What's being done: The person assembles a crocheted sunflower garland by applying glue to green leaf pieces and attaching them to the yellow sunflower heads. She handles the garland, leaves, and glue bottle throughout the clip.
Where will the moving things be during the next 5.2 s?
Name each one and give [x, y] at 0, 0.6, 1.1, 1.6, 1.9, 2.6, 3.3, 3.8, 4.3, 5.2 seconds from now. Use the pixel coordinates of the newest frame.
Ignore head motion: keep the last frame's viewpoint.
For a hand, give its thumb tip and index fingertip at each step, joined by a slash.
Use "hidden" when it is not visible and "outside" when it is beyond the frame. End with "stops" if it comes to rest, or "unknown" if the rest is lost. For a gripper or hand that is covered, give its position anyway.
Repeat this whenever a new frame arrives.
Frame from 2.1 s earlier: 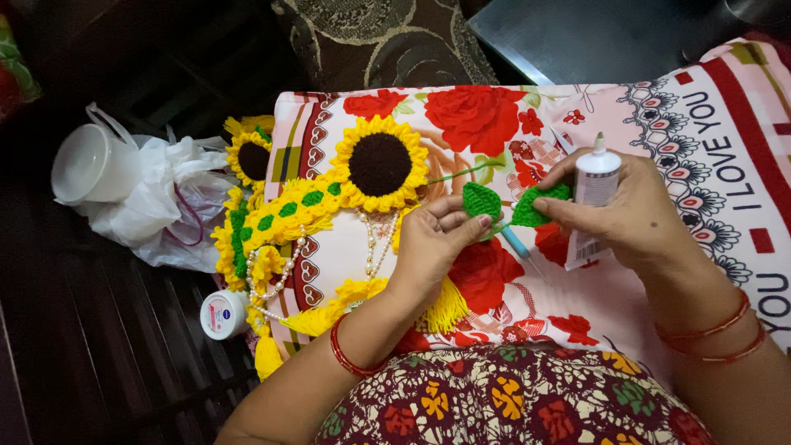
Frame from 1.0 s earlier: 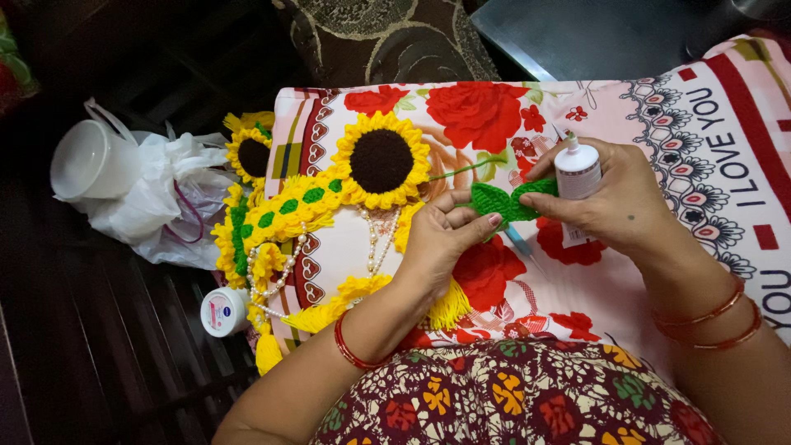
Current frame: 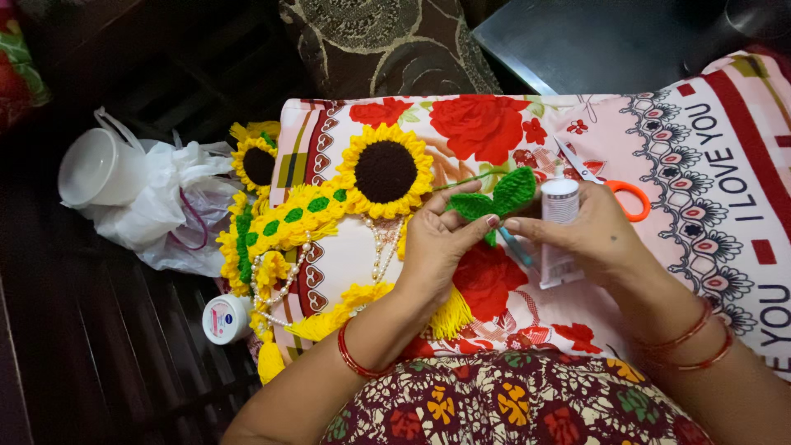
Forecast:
white glue tube: [560, 222] [545, 228] [541, 229] [541, 226] [542, 228] [557, 234] [543, 229] [550, 229] [550, 225] [540, 220]
green crocheted leaf: [514, 189] [509, 179] [505, 179] [505, 179] [502, 182] [477, 191] [462, 186] [463, 195] [464, 199] [465, 202]
left hand: [488, 221]/[478, 183] [487, 214]/[477, 178] [487, 216]/[488, 195] [488, 216]/[493, 206] [482, 211]/[488, 204] [473, 206]/[479, 206] [470, 198]/[471, 173] [466, 205]/[468, 199] [468, 210]/[470, 197] [467, 212]/[474, 205]
right hand: [517, 227]/[522, 210] [508, 212]/[514, 209] [511, 210]/[516, 200] [512, 211]/[517, 200] [512, 215]/[513, 204] [556, 206]/[533, 196] [521, 252]/[528, 211] [527, 252]/[534, 206] [534, 245]/[535, 202] [533, 239]/[534, 205]

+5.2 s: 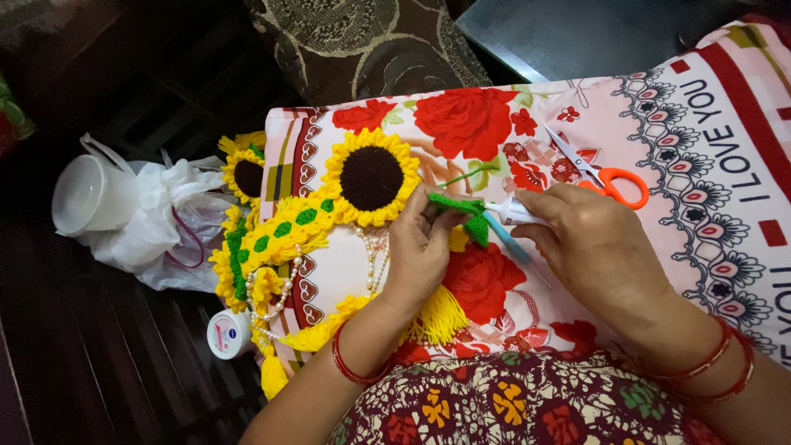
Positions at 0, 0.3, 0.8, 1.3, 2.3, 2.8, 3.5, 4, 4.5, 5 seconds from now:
white glue tube: [526, 214] [524, 213] [519, 213] [518, 212] [515, 212] [533, 202] [512, 177] [548, 190] [539, 194] [535, 192]
green crocheted leaf: [452, 200] [452, 200] [454, 200] [454, 200] [450, 197] [448, 196] [467, 188] [498, 178] [490, 187] [485, 190]
right hand: [520, 234]/[520, 199] [523, 230]/[519, 200] [523, 227]/[521, 201] [522, 220]/[520, 203] [528, 220]/[520, 202] [541, 217]/[537, 192] [484, 202]/[490, 184] [504, 199]/[520, 186] [500, 207]/[513, 195] [496, 212]/[510, 202]

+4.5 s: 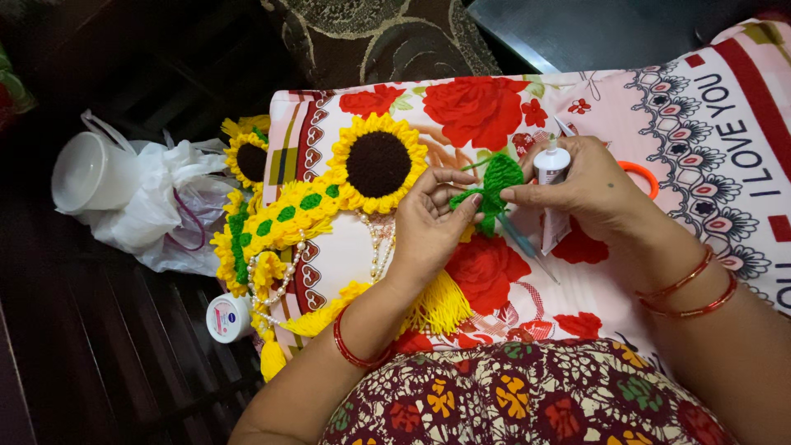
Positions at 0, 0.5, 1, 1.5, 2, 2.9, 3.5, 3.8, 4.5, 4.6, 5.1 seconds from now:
left hand: [477, 199]/[469, 179] [473, 198]/[467, 178] [479, 202]/[465, 176] [480, 204]/[467, 178] [479, 205]/[465, 179] [474, 200]/[470, 179] [474, 199]/[468, 180] [482, 204]/[469, 179] [485, 207]/[473, 168] [486, 207]/[474, 166] [484, 208]/[465, 156]
right hand: [511, 198]/[526, 186] [507, 203]/[522, 193] [499, 206]/[511, 194] [502, 210]/[506, 186] [512, 208]/[510, 183] [509, 207]/[511, 183] [506, 200]/[510, 179] [502, 204]/[506, 182] stops

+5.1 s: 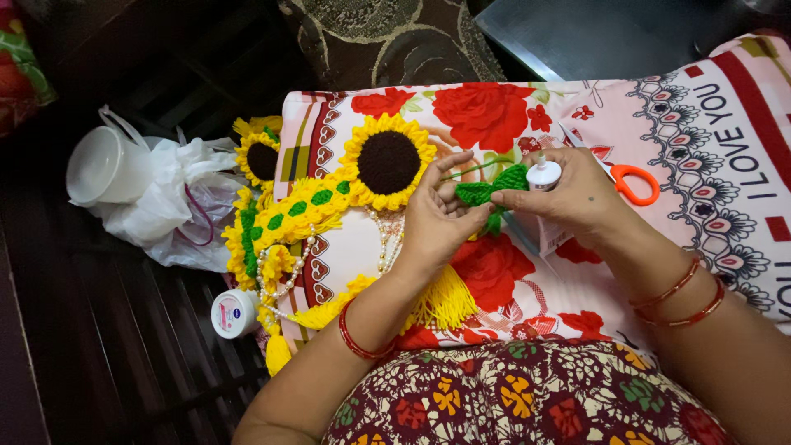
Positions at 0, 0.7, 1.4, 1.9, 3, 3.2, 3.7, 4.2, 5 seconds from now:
white glue tube: [545, 187] [552, 190] [547, 195] [545, 95] [479, 99] [455, 116] [450, 140] [449, 154] [465, 160]
green crocheted leaf: [475, 193] [476, 195] [476, 197] [462, 86] [413, 126] [393, 144] [389, 160] [391, 166] [384, 171]
green crocheted leaf: [512, 180] [516, 181] [513, 182] [508, 67] [449, 99] [426, 120] [422, 140] [421, 150] [426, 162]
crocheted sunflower garland: [388, 162] [388, 162] [388, 162] [388, 162] [391, 184] [388, 183] [386, 185] [388, 189] [396, 200]
left hand: [489, 207]/[470, 155] [490, 214]/[441, 132] [496, 217]/[448, 138] [397, 130]/[376, 91] [391, 218]/[396, 188] [389, 213]/[397, 192] [391, 213]/[398, 195] [389, 213]/[393, 185] [395, 198]/[368, 144]
right hand: [501, 199]/[505, 183] [512, 201]/[501, 187] [509, 204]/[507, 202] [498, 97]/[514, 97] [434, 130]/[436, 123] [415, 145]/[422, 140] [409, 161]/[408, 151] [412, 168]/[413, 161] [428, 181]/[419, 168]

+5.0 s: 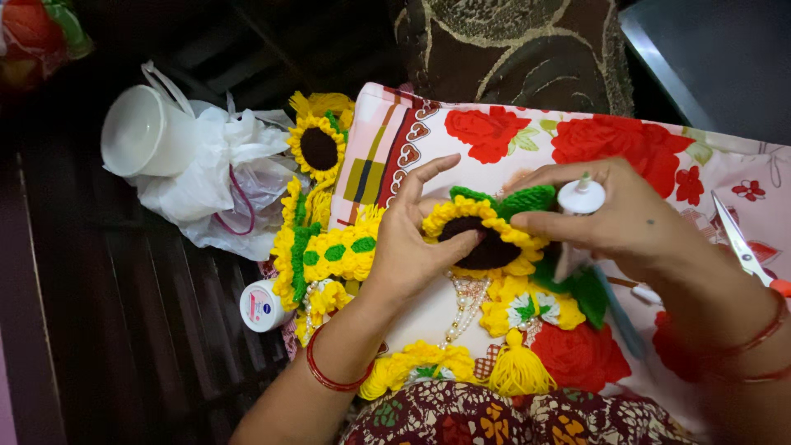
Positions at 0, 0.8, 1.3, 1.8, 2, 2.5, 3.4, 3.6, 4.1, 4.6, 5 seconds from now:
white glue tube: [578, 210] [590, 215] [602, 213] [584, 219] [634, 193] [614, 211] [599, 231] [592, 239] [588, 254] [624, 235] [605, 190]
green crocheted leaf: [471, 198] [478, 205] [475, 196] [480, 199] [472, 205] [493, 260] [480, 243] [479, 253] [479, 271] [476, 276] [472, 276]
green crocheted leaf: [528, 201] [536, 213] [532, 209] [534, 209] [523, 210] [545, 265] [531, 245] [526, 252] [526, 265] [520, 278] [518, 281]
crocheted sunflower garland: [482, 242] [488, 250] [485, 247] [485, 251] [481, 253] [494, 268] [487, 252] stops
green crocheted leaf: [591, 298] [591, 298] [624, 317] [649, 308] stops
left hand: [481, 239]/[458, 161] [491, 256]/[471, 160] [486, 248]/[460, 151] [490, 250]/[476, 222] [482, 252]/[477, 225] [492, 273]/[494, 245] [483, 274]/[492, 231] [472, 272]/[492, 239] [474, 270]/[503, 249] [492, 278]/[499, 257] [488, 286]/[498, 260]
right hand: [523, 224]/[511, 201] [537, 234]/[529, 218] [535, 235]/[518, 195] [526, 237]/[514, 208] [576, 182]/[567, 172] [588, 184]/[584, 168] [542, 259]/[531, 236] [540, 272]/[529, 251] [542, 292]/[531, 266] [552, 286]/[526, 245] [546, 216]/[546, 195]

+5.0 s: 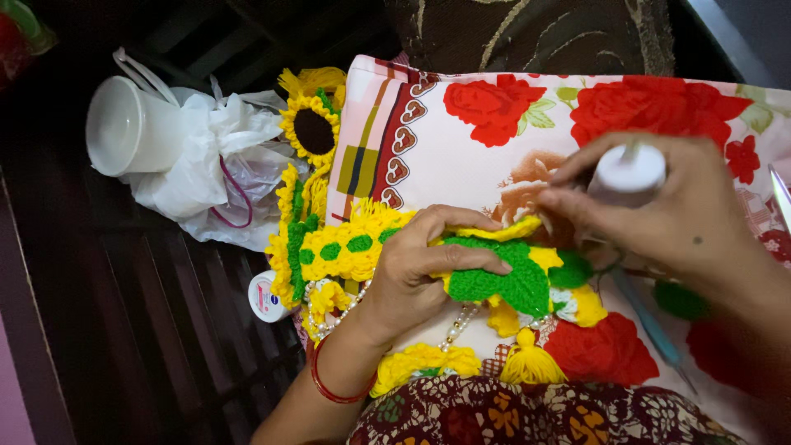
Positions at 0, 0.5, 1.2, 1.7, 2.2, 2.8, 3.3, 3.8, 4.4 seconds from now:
white glue tube: [628, 177] [595, 231] [545, 236] [541, 236] [536, 230] [549, 229] [552, 231] [557, 227] [581, 226]
green crocheted leaf: [475, 282] [470, 275] [481, 278] [493, 276] [496, 272] [490, 271] [487, 271] [485, 272] [480, 268]
green crocheted leaf: [525, 287] [522, 284] [526, 276] [538, 273] [540, 267] [540, 265] [532, 266] stops
crocheted sunflower garland: [488, 252] [481, 248] [479, 246] [485, 244] [487, 241] stops
left hand: [492, 291]/[502, 264] [488, 273]/[498, 256] [488, 267]/[506, 254] [494, 267]/[508, 249] [493, 263]/[512, 245] [494, 265]/[509, 244] [497, 266]/[508, 246] [486, 262]/[509, 245] [489, 265]/[505, 245]
right hand: [558, 209]/[558, 184] [612, 254]/[582, 197] [592, 270]/[562, 214] [588, 275]/[557, 221] [588, 269]/[556, 216] [602, 270]/[566, 219] [599, 266]/[571, 223] [602, 277]/[577, 221] [591, 224]/[568, 201]

